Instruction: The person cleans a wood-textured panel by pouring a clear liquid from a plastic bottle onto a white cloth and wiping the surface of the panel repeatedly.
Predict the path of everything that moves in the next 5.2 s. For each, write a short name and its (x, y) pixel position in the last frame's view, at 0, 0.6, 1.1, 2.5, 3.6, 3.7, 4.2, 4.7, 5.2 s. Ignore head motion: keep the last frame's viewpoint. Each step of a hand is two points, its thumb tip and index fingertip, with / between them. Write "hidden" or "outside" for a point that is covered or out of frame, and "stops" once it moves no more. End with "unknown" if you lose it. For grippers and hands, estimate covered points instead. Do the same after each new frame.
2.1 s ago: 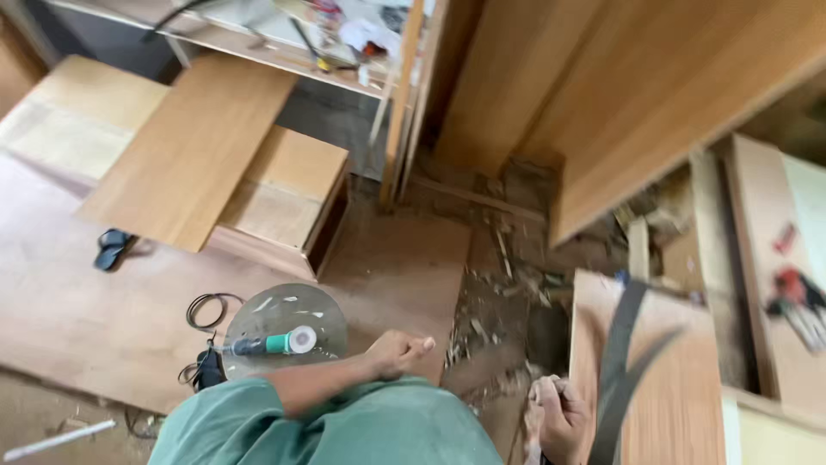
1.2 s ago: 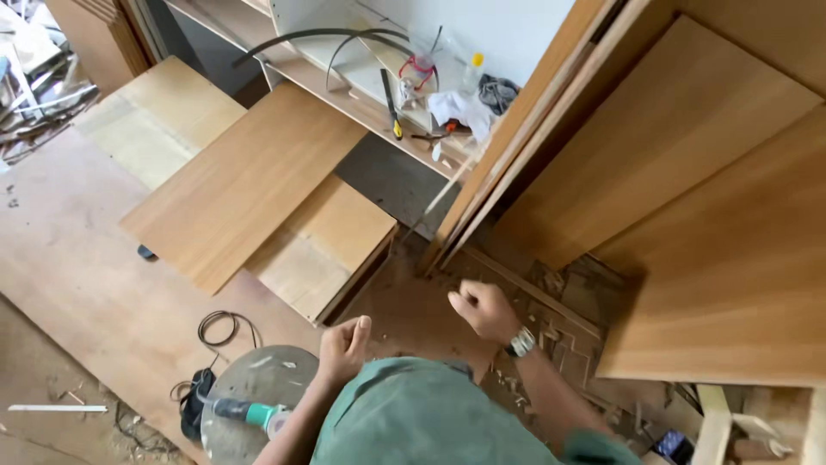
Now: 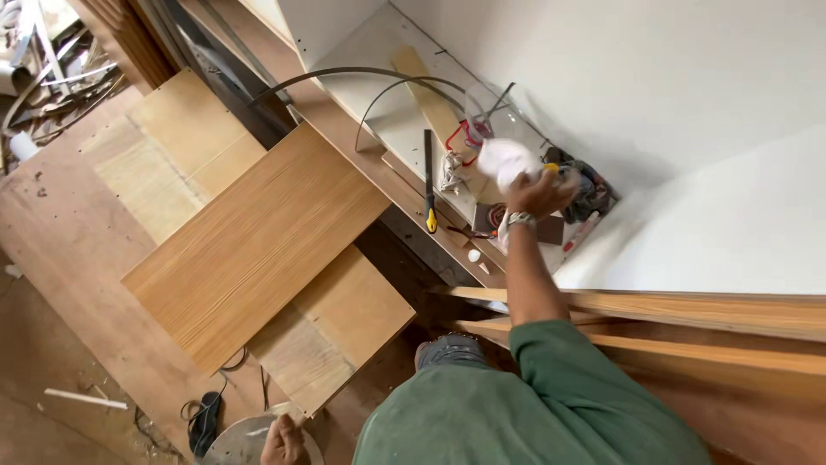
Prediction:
white cloth: (508, 165) (509, 167) outside outside outside outside outside outside outside
clear plastic bottle with yellow cap: (545, 178) hidden hidden outside outside outside outside outside outside
left hand: (285, 413)/(304, 429) outside outside outside outside outside outside outside outside
right hand: (526, 174)/(541, 174) (545, 163)/(561, 149) (331, 428)/(315, 429) outside outside outside outside outside outside

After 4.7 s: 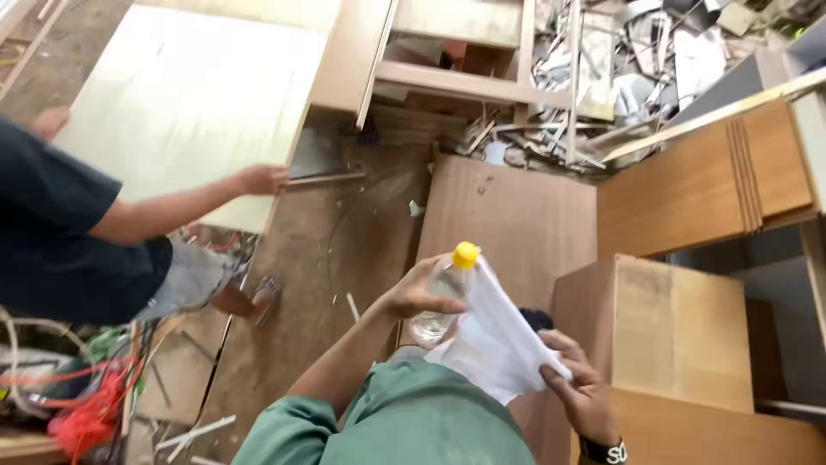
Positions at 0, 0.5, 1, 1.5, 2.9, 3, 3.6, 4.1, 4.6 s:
white cloth: (497, 338) (554, 267) (621, 308) (763, 369) (794, 411) (769, 409) (695, 430) (601, 405) (594, 402)
clear plastic bottle with yellow cap: (443, 294) (503, 231) (609, 272) (768, 315) (738, 393) (731, 395) (678, 380) (646, 379) (637, 380)
left hand: (464, 308)/(477, 274) (520, 241)/(534, 212) (607, 283)/(633, 276) (765, 334)/(805, 333) (736, 384)/(755, 399) (726, 385)/(745, 398) (671, 413)/(706, 418) (639, 393)/(650, 400) (631, 396)/(638, 401)
right hand: (543, 365)/(534, 367) (583, 286)/(575, 281) (643, 316)/(649, 307) (771, 390)/(765, 394) (809, 432)/(817, 431) (794, 430)/(810, 434) outside/(719, 459) (622, 440)/(626, 437) (617, 440)/(617, 436)

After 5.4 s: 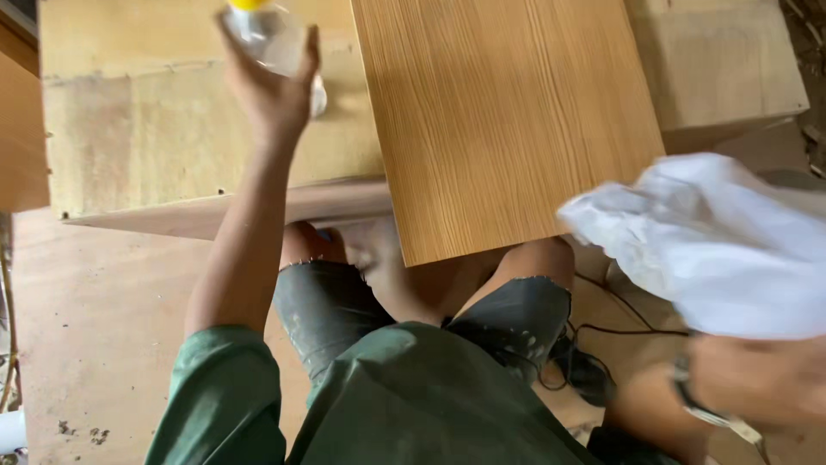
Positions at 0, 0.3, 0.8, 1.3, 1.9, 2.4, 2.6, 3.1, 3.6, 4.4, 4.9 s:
white cloth: (703, 239) (548, 247) (532, 233) (611, 234) (593, 232) (554, 226) (541, 232) (652, 228) (479, 239) (631, 234) (569, 286)
clear plastic bottle with yellow cap: (277, 49) (280, 58) (284, 60) (284, 60) (284, 60) (284, 60) (284, 60) (284, 60) (284, 60) (284, 60) (214, 22)
left hand: (314, 28)/(247, 5) (315, 51)/(234, 23) (446, 100)/(415, 58) (451, 110)/(417, 58) (458, 113)/(426, 59) (454, 111)/(424, 57) (448, 111)/(422, 56) (442, 100)/(422, 63) (435, 101)/(415, 70) (360, 106)/(321, 95) (270, 44)/(204, 30)
right hand: (781, 344)/(825, 286) (469, 254)/(463, 246) (492, 258)/(483, 253) (621, 219)/(615, 205) (606, 232)/(594, 227) (475, 247)/(456, 239) (490, 257)/(479, 245) (654, 207)/(654, 205) (411, 263)/(404, 259) (660, 182)/(665, 185) (597, 250)/(597, 254)

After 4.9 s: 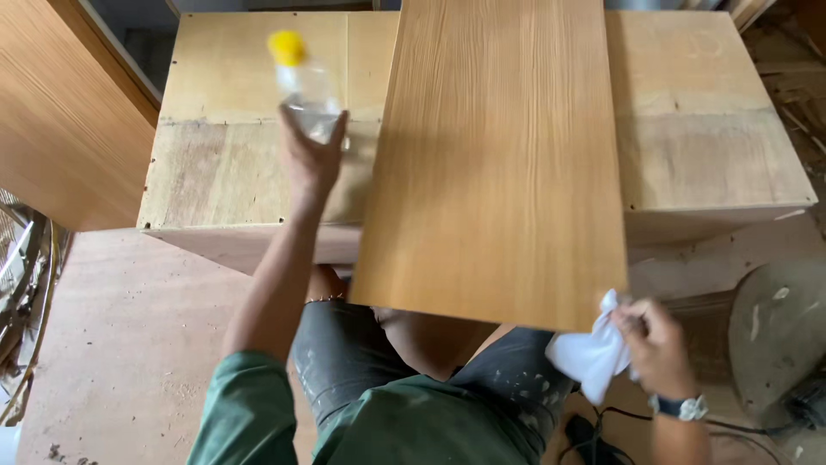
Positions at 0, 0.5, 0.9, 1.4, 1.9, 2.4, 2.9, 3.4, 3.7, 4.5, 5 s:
white cloth: (591, 351) (524, 389) (514, 388) (481, 369) (507, 320) (491, 292) (500, 305) (534, 324) (560, 301) (558, 265) (459, 262)
clear plastic bottle with yellow cap: (307, 93) (100, 225) (216, 350) (270, 381) (267, 370) (267, 370) (267, 370) (267, 370) (267, 370) hidden hidden
left hand: (345, 112)/(297, 98) (167, 213)/(102, 220) (238, 332)/(197, 361) (283, 363)/(259, 388) (281, 340)/(272, 340) (305, 334)/(296, 293) unknown
right hand: (619, 317)/(619, 322) (517, 372)/(525, 380) (520, 378)/(524, 376) (457, 379)/(462, 379) (511, 269)/(516, 269) (489, 255)/(485, 258) (505, 244)/(504, 256) (535, 275)/(540, 286) (584, 260)/(587, 269) (568, 230)/(573, 219) (461, 261)/(455, 262)

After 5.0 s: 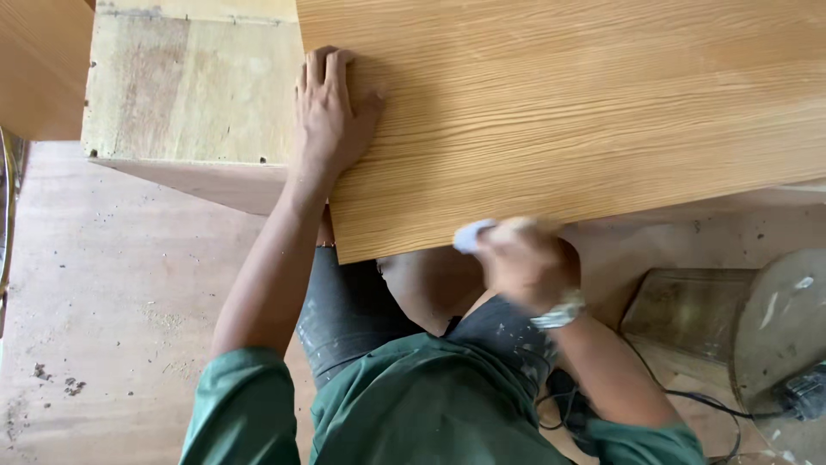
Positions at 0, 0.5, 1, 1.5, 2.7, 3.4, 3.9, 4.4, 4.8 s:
white cloth: (474, 236) (458, 264) (462, 273) (462, 257) (448, 262) (457, 266) (449, 264) (431, 266) (434, 268)
left hand: (379, 91)/(351, 63) (377, 83)/(317, 47) (382, 89)/(319, 50) (385, 89)/(317, 50) (391, 99)/(321, 51) (394, 100)/(324, 56) (389, 97)/(325, 55) (391, 101)/(322, 54) (400, 106)/(325, 51)
right hand: (476, 235)/(469, 236) (529, 234)/(519, 237) (494, 254)/(495, 243) (485, 244)/(478, 246) (466, 246)/(464, 250) (515, 237)/(514, 241) (485, 242)/(486, 229) (458, 245)/(463, 253) (471, 245)/(479, 254)

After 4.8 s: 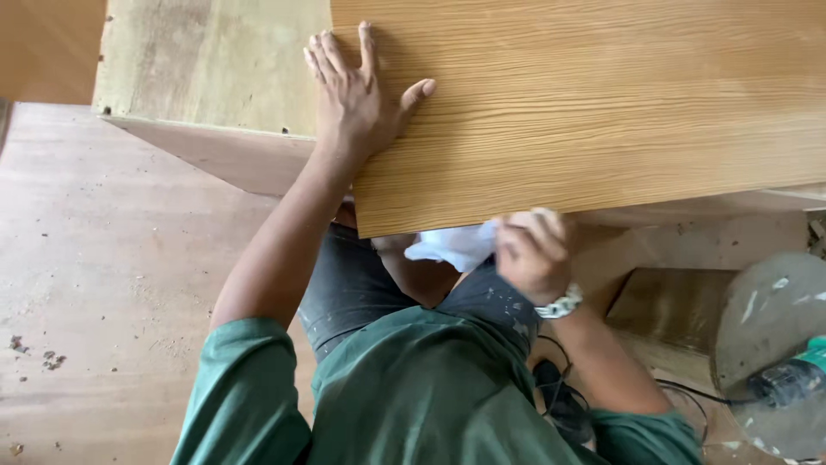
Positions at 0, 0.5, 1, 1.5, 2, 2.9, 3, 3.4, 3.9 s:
right hand: (493, 223)/(500, 233) (475, 229)/(478, 233) (498, 221)/(502, 231) (471, 228)/(479, 241) (493, 224)/(502, 238) (481, 226)/(488, 239) (502, 225)/(509, 238) (507, 224)/(512, 239) (528, 221)/(537, 235)

